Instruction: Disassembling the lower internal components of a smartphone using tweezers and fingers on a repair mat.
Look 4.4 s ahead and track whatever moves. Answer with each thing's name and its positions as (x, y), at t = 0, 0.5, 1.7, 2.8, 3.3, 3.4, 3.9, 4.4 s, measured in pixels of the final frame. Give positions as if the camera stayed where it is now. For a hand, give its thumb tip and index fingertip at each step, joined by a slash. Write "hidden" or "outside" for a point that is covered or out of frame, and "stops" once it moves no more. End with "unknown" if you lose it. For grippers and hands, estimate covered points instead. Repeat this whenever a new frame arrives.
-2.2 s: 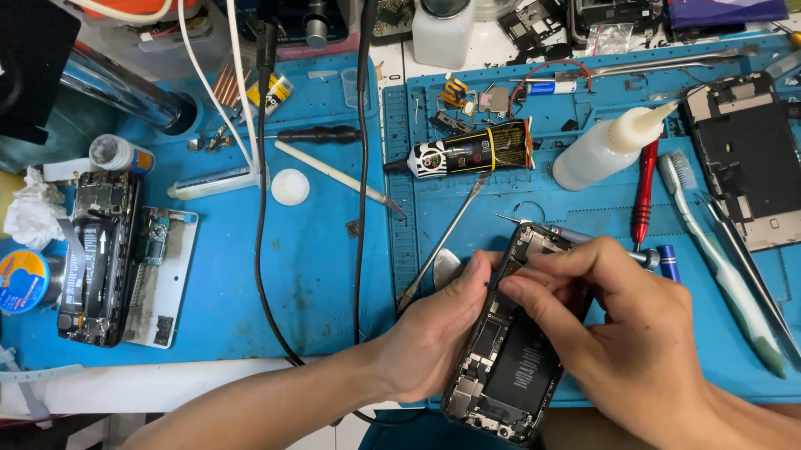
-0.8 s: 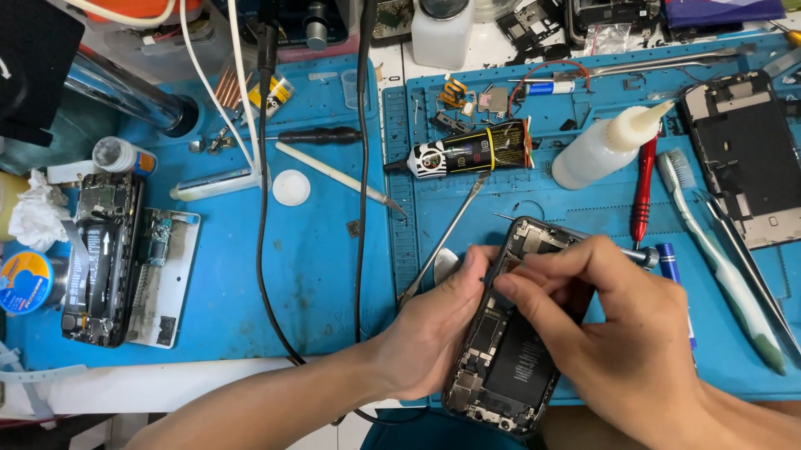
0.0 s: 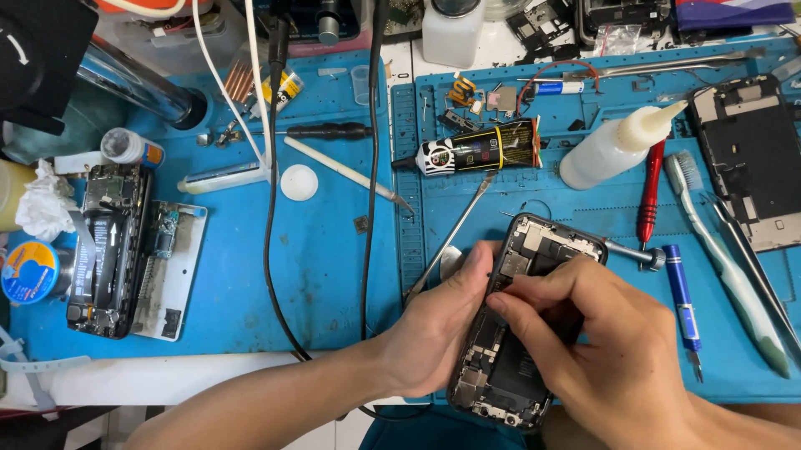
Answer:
right hand: (505, 303)/(521, 295) (511, 293)/(531, 284) (509, 295)/(529, 286) (509, 287)/(528, 277) (501, 298)/(523, 296) (502, 299)/(523, 297) (506, 293)/(529, 289) (502, 300)/(521, 289)

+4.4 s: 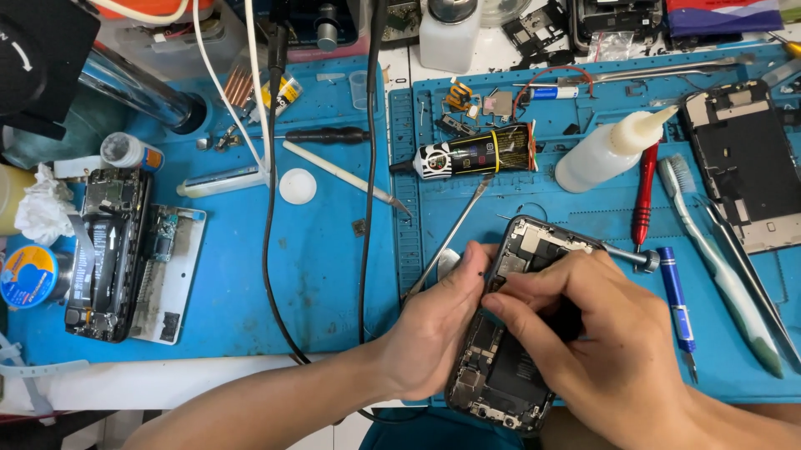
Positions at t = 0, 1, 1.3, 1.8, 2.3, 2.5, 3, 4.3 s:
left hand: (471, 245)/(538, 252) (475, 235)/(554, 247) (490, 255)/(486, 248) (512, 278)/(541, 261) (532, 291)/(501, 233) (535, 297)/(508, 237) (540, 295)/(498, 238) (536, 284)/(541, 247)
right hand: (500, 301)/(519, 290) (620, 306)/(604, 281) (619, 306)/(616, 277) (527, 325)/(526, 307) (539, 332)/(544, 333) (548, 329)/(555, 341) (753, 264)/(713, 239) outside

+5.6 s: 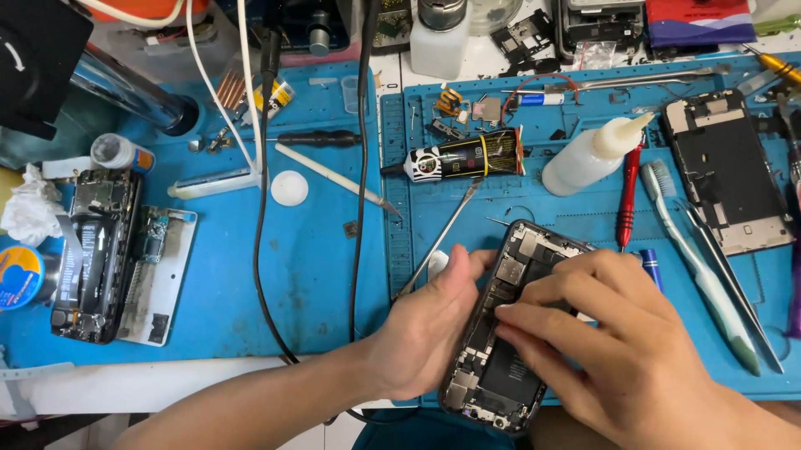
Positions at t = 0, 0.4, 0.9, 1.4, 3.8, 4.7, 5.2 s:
left hand: (458, 245)/(541, 266) (459, 255)/(550, 258) (467, 263)/(543, 272) (467, 260)/(522, 280) (464, 256)/(552, 261) (467, 270)/(540, 258) (466, 266)/(539, 262)
right hand: (509, 335)/(504, 313) (482, 337)/(482, 320) (481, 330)/(492, 333) (540, 346)/(546, 363) (739, 257)/(722, 237) (715, 281)/(730, 247) (778, 203)/outside

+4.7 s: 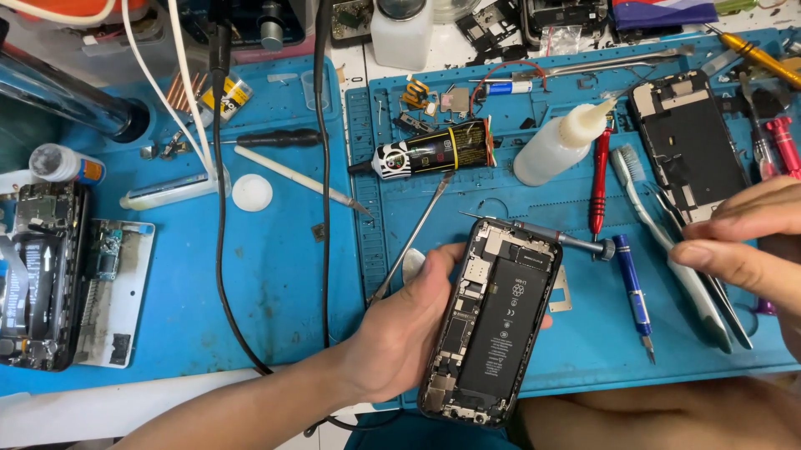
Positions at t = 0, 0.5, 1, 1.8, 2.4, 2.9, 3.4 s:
opened smartphone with exposed battery: (491, 324) (494, 325) (497, 327) (515, 328) (511, 330) (506, 328) (498, 326)
left hand: (438, 268)/(515, 249) (438, 263)/(515, 253) (437, 255)/(520, 254) (448, 257)/(531, 256) (448, 258)/(526, 253) (443, 255)/(522, 250) (434, 253)/(518, 253)
right hand: (689, 261)/(702, 227) (747, 181)/(771, 102) outside (619, 228)/(621, 228) (764, 160)/outside outside/(785, 166) (787, 171)/(794, 185)

